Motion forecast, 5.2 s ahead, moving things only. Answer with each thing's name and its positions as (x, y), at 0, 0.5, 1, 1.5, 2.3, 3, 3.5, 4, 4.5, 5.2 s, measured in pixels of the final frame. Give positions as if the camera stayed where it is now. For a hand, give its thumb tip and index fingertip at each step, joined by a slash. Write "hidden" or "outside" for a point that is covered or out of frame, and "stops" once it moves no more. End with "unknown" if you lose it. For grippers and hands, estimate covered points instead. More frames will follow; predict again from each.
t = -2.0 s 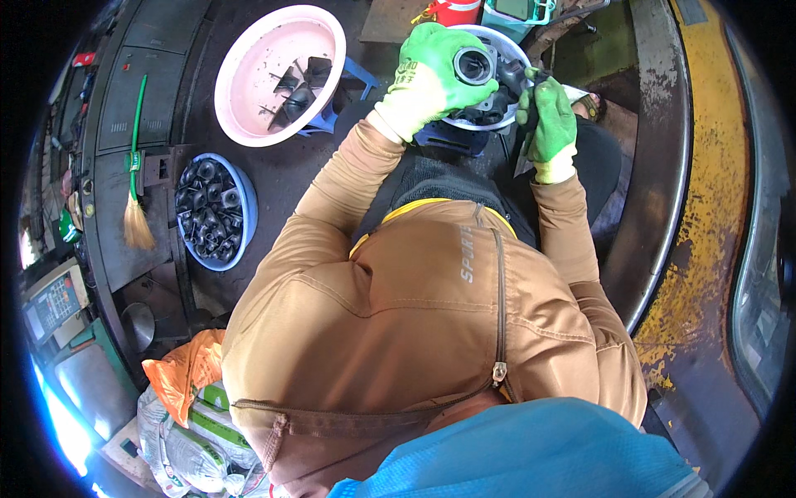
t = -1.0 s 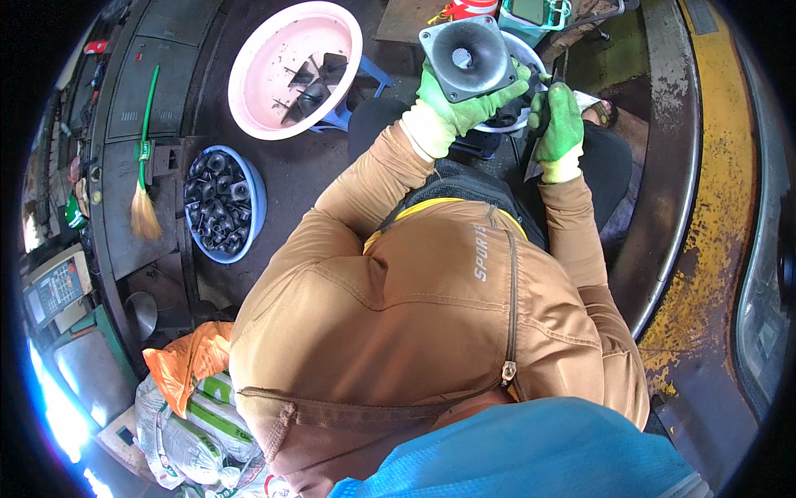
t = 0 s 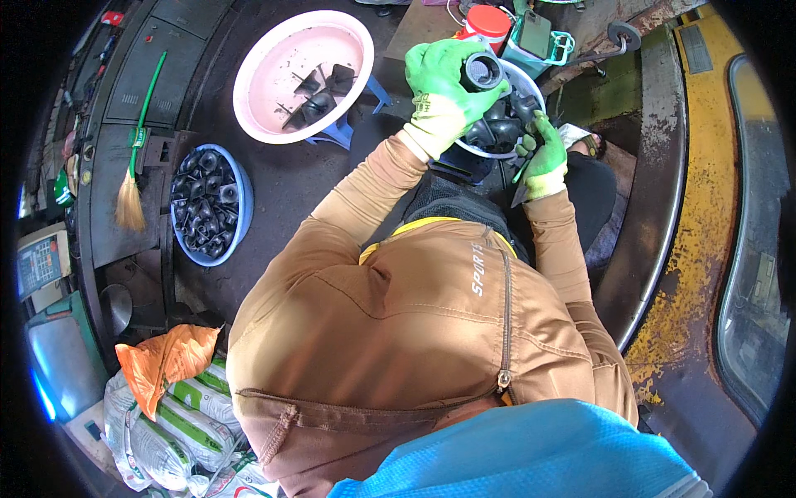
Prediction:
black plastic horn part: (481, 72) (426, 45) (369, 49) (325, 63) (278, 121) (227, 196) stops
black plastic horn part: hidden hidden hidden hidden hidden hidden hidden hidden (463, 105) (511, 91)
trimming knife with black and green handle: (527, 159) (526, 158) (523, 149) (521, 147) (538, 148) (559, 160) (543, 148) (560, 131) (564, 136) (537, 137)
left hand: (504, 89)/(485, 60) (441, 62)/(404, 30) (356, 64)/(330, 45) (318, 80)/(282, 68) (268, 137)/(241, 139) (215, 215)/(220, 211) (281, 195)/(275, 184) (321, 124)/(326, 122) (464, 97)/(460, 90) (530, 110)/(521, 74)
right hand: (539, 119)/(536, 114) (536, 121)/(534, 121) (532, 109)/(519, 114) (524, 107)/(514, 114) (543, 114)/(532, 122) (557, 126)/(549, 133) (541, 112)/(535, 121) (571, 103)/(553, 104) (573, 110)/(558, 108) (541, 102)/(526, 105)

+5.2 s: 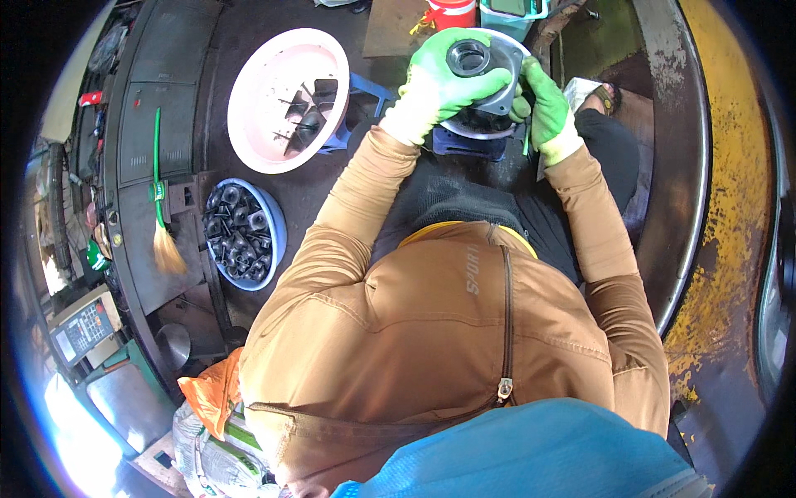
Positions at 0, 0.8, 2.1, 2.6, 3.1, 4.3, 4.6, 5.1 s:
black plastic horn part: (480, 67) (508, 94) (519, 93) (506, 123) (521, 72) (525, 86) (521, 98) (510, 145)
left hand: (507, 84)/(487, 44) (531, 113)/(522, 73) (547, 116)/(542, 72) (517, 160)/(540, 126) (537, 103)/(529, 44) (553, 104)/(538, 57) (550, 123)/(544, 76) (507, 185)/(543, 155)
right hand: (523, 68)/(507, 76) (491, 117)/(486, 80) (499, 111)/(501, 71) (498, 148)/(484, 97) (502, 93)/(512, 55) (511, 86)/(511, 64) (499, 114)/(504, 73) (517, 153)/(487, 139)

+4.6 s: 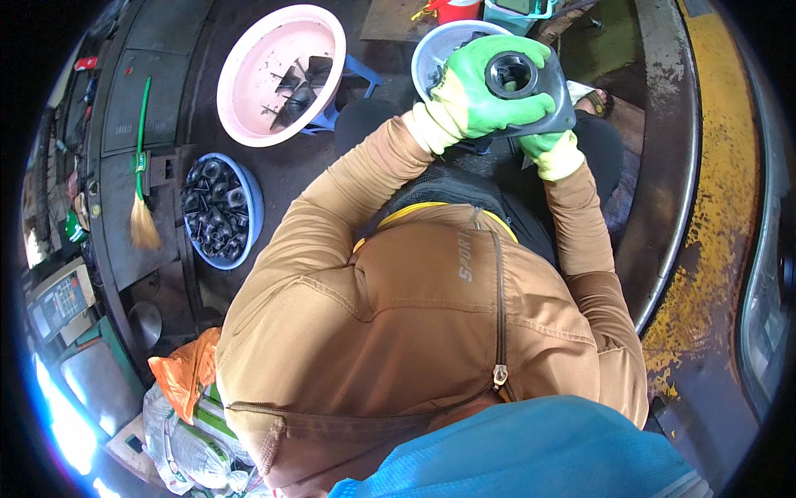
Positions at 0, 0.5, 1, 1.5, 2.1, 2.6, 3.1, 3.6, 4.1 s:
black plastic horn part: (520, 83) (505, 125) (464, 41) (472, 83) (472, 75) (479, 55) (458, 74) (449, 70) (453, 53)
trimming knife with black and green handle: hidden hidden (553, 90) (496, 80) (493, 78) (492, 77) (492, 75) (486, 77) (490, 65)
left hand: (546, 110)/(544, 66) (500, 163)/(537, 139) (468, 29)/(483, 18) (473, 106)/(475, 73) (475, 84)/(478, 64) (473, 61)/(478, 25) (434, 36)/(461, 36) (414, 20)/(467, 28) (416, 19)/outside
right hand: (495, 99)/(504, 61) (510, 137)/(481, 121) (566, 59)/(530, 61) (500, 94)/(494, 71) (494, 89)/(489, 70) (478, 83)/(465, 78) (494, 86)/(491, 75) (495, 89)/(489, 70) (488, 79)/(482, 64)

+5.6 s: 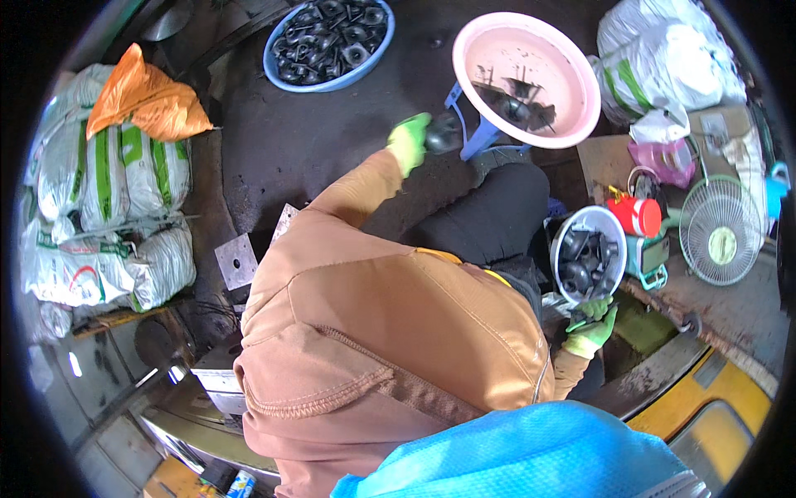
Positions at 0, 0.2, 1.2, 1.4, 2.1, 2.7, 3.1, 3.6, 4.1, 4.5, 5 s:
black plastic horn part: (442, 133) (378, 138) hidden hidden hidden hidden hidden hidden hidden hidden hidden
black plastic horn part with sprue: hidden hidden hidden hidden hidden hidden outside (679, 460) (533, 99) (567, 100) (567, 100)
trimming knife with black and green handle: (587, 320) (588, 310) hidden hidden (639, 458) (685, 414) (688, 393) (683, 389) (632, 326) (590, 283) (544, 244)
yellow sliding machine door with window: (696, 426) (696, 426) (696, 426) (696, 426) (689, 469) (696, 489) (696, 489) (696, 489) (712, 417) (706, 427) (672, 473)
left hand: (434, 122)/(439, 123) (373, 155)/(365, 149) (597, 308)/(601, 311) (589, 287)/(585, 288) (626, 471)/(636, 474) (674, 429)/(680, 423) (678, 411)/(678, 406) (670, 415)/(673, 402) (521, 113)/(513, 105) (597, 170)/(595, 174) (572, 248)/(570, 253)
right hand: (618, 304)/(610, 300) (615, 297)/(607, 291) (621, 459)/(630, 470) outside outside outside outside (651, 448)/(665, 436) (688, 440)/(688, 432) (666, 465)/(662, 465) (653, 490)/outside

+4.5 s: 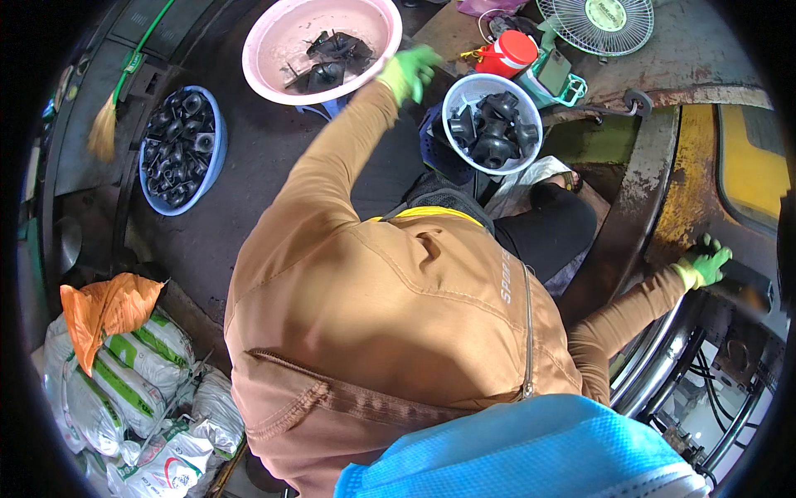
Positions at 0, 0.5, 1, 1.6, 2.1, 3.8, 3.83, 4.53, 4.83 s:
trimming knife with black and green handle: (499, 148) (443, 149) (441, 158) (431, 152) (431, 151) (424, 156) (427, 153) (521, 168) (547, 192)
yellow sliding machine door with window: (736, 187) (734, 264) (723, 319) (719, 325) (665, 316) stops
left hand: (429, 54)/(431, 58) (468, 131)/(473, 136) (465, 153)/(470, 155) (454, 139)/(455, 143) (454, 140)/(454, 144) (448, 140)/(449, 144) (449, 139)/(450, 143) (516, 156)/(535, 140) (529, 128)/(521, 122)
right hand: (725, 250)/(723, 251) (727, 291)/(738, 315) (706, 347)/(718, 349) (697, 359)/(709, 359) (692, 346)/(708, 343) (687, 347)/(703, 347) (688, 347)/(703, 347) (545, 192)/(549, 179) (552, 191)/(541, 176)

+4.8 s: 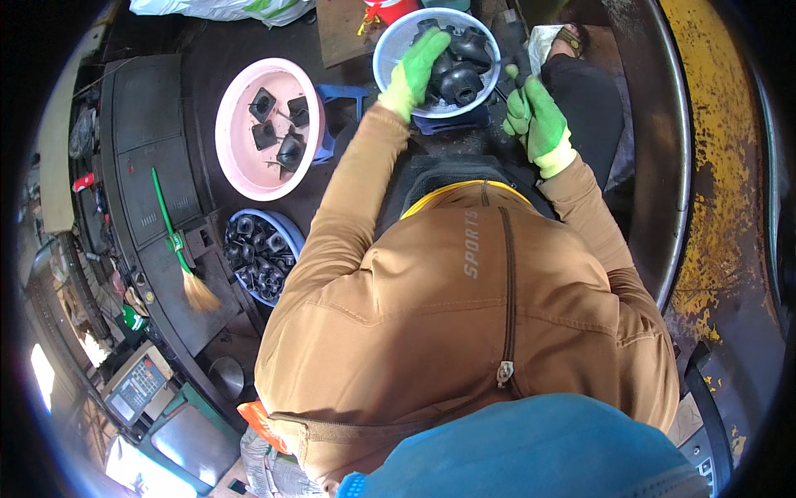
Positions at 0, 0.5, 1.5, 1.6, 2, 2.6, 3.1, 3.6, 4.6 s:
black plastic horn part: hidden (464, 36) (419, 104) (412, 96) (465, 105) (465, 106) (476, 130) (482, 76) (483, 106)
trimming knife with black and green handle: (522, 90) (527, 58) (462, 71) (474, 63) hidden hidden hidden hidden hidden
left hand: (451, 44)/(449, 40) (479, 46)/(464, 32) (436, 127)/(430, 89) (433, 117)/(420, 77) (499, 129)/(466, 72) (493, 124)/(476, 79) (486, 163)/(503, 120) (509, 104)/(479, 42) (506, 130)/(505, 84)
right hand: (525, 85)/(503, 78) (525, 92)/(502, 71) (481, 79)/(465, 56) (485, 79)/(472, 59) (463, 114)/(463, 72) (472, 132)/(458, 99) (478, 152)/(456, 116) (468, 94)/(466, 59) (474, 139)/(460, 105)

